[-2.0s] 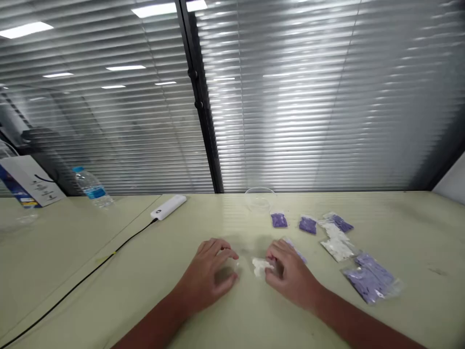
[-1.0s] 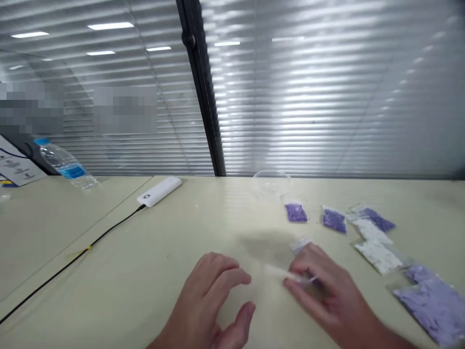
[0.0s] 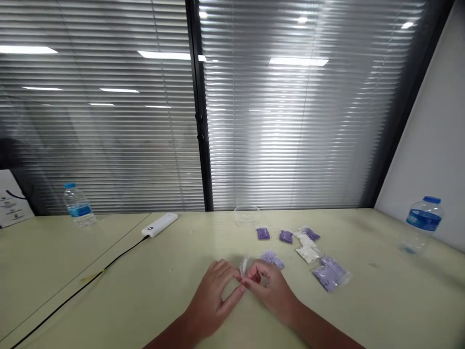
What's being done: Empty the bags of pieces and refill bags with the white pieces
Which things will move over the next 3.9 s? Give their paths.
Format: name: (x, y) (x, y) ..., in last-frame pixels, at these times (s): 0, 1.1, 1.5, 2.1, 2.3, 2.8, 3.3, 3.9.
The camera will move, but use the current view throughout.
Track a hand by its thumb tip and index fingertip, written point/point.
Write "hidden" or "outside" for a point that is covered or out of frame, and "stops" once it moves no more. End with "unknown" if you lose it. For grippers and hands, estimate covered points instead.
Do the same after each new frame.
small clear zip bag for white pieces: (243, 269) (244, 277) (245, 293) (248, 296) (250, 295) (250, 287) (249, 281) (244, 272)
batch of small white pieces: (243, 267) (244, 273) (248, 296) (251, 300) (253, 297) (253, 289) (250, 284) (242, 300)
left hand: (242, 285)/(241, 285) (229, 287)/(229, 295) (234, 277)/(232, 294) (242, 288)/(232, 291) (238, 281)/(233, 288) (238, 287)/(237, 281) (239, 283)/(241, 277) (244, 289)/(240, 270)
right hand: (245, 279)/(252, 284) (254, 286)/(256, 292) (238, 315)/(236, 277) (244, 317)/(239, 285) (246, 312)/(240, 282) (247, 297)/(241, 285) (246, 296)/(244, 262) (253, 291)/(250, 253)

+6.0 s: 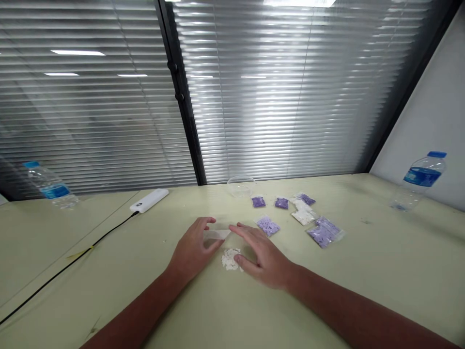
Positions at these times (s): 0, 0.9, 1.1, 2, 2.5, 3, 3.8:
small clear zip bag for white pieces: (217, 235) (220, 235) (221, 225) stops
zip bag of light purple pieces: (268, 227) (268, 227) (268, 227) (247, 232) (239, 246) (237, 249) (238, 255)
left hand: (221, 237)/(217, 222) (223, 238)/(222, 235) (222, 237)/(221, 227) (236, 250)/(239, 247) (240, 248)/(238, 250) (242, 253)/(240, 249) (241, 250)/(238, 258)

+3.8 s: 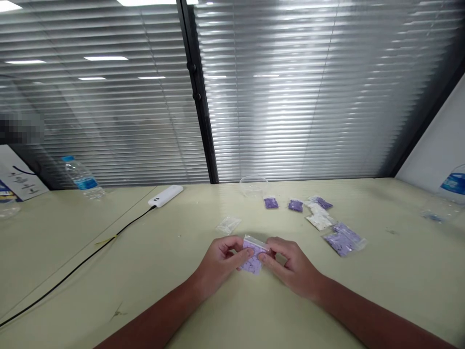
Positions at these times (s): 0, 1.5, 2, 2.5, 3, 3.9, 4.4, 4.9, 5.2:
zip bag of light purple pieces: (253, 255) (262, 239) (260, 243) (265, 238) (262, 242) (259, 243) stops
right hand: (262, 255)/(273, 264) (266, 243)/(271, 256) (265, 246)/(272, 260) (268, 241)/(276, 254) (267, 248)/(272, 257) (268, 244)/(276, 257) (267, 247)/(276, 257) (267, 246)/(278, 256) (272, 241)/(283, 250)

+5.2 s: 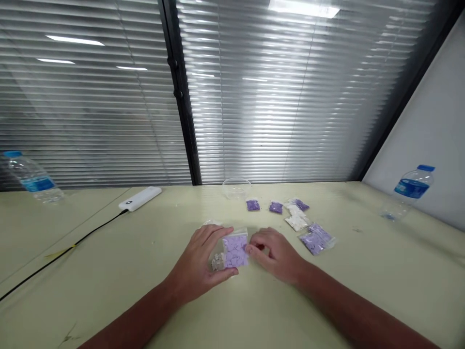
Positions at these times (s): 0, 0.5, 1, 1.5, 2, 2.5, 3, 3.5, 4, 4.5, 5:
small clear zip bag for white pieces: (212, 223) (212, 223) (212, 223) (212, 223) (212, 223) (212, 223) (209, 231) (216, 233) (229, 256) (233, 258) (237, 255)
zip bag of light purple pieces: (235, 249) (236, 250) (219, 264) (222, 276) (232, 250) (251, 236) (273, 220) (277, 226) stops
bunch of light purple piece bags: (317, 239) (319, 242) (244, 250) (241, 255) (242, 255) (257, 237) (276, 220) (280, 228) (289, 235) stops
left hand: (236, 269)/(233, 232) (233, 264)/(234, 232) (223, 239)/(229, 238) (232, 248)/(228, 232) (231, 248)/(231, 230) (222, 242)/(226, 229) (205, 240)/(209, 226) (209, 237)/(216, 234) (221, 253)/(241, 249) (223, 256)/(241, 249) (229, 255)/(235, 256)
right hand: (250, 245)/(261, 254) (316, 239)/(325, 236) (247, 244)/(243, 237) (245, 245)/(246, 234) (245, 246)/(246, 254) (260, 229)/(265, 236) (277, 218)/(283, 221) (275, 220)/(276, 210) (231, 276)/(230, 244) (232, 275)/(230, 245) (237, 273)/(237, 244)

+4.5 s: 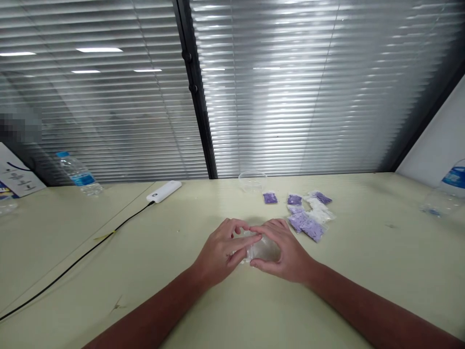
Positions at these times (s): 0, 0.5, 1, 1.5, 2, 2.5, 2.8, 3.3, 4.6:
small clear zip bag for white pieces: (253, 247) (257, 244) (262, 239) (269, 243) (261, 249) (260, 243) (264, 235) (268, 247) (267, 250)
batch of small white pieces: (246, 258) (246, 258) (246, 258) (248, 255) (248, 256) (250, 251) (252, 250) (258, 249) (257, 252)
left hand: (243, 245)/(261, 239) (250, 244)/(255, 245) (247, 236)/(250, 240) (239, 249)/(243, 245) (247, 248)/(246, 249) (248, 235)/(245, 236) (248, 250)/(247, 236) (253, 257)/(253, 248) (241, 261)/(240, 254)
right hand: (253, 263)/(250, 235) (258, 262)/(257, 234) (259, 250)/(257, 233) (262, 253)/(261, 235) (256, 263)/(254, 242) (254, 255)/(253, 236) (262, 247)/(258, 227) (263, 262)/(261, 243) (261, 264)/(259, 242)

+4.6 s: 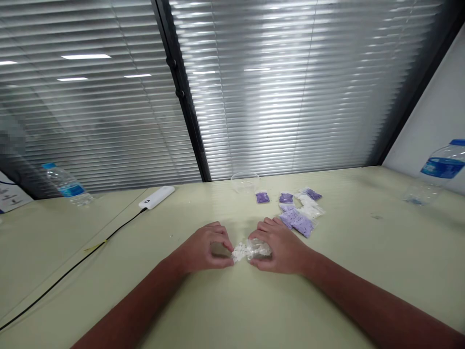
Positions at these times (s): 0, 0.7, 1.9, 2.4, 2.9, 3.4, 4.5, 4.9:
small clear zip bag for white pieces: (258, 249) (258, 249) (259, 242) (255, 243) (253, 246) (258, 241) (254, 246) (258, 239)
batch of small white pieces: (244, 251) (245, 251) (248, 245) (247, 246) (250, 247) (257, 242) (253, 247) (258, 239)
left hand: (233, 261)/(232, 254) (237, 261)/(234, 255) (240, 259)/(239, 240) (237, 251)/(234, 248) (243, 247)/(242, 249) (234, 243)/(232, 244) (239, 250)/(246, 250) (242, 255)/(239, 249)
right hand: (253, 263)/(250, 242) (253, 264)/(249, 243) (254, 255)/(252, 238) (250, 255)/(247, 237) (247, 258)/(243, 240) (253, 253)/(250, 236) (248, 260)/(245, 240) (257, 249)/(250, 232)

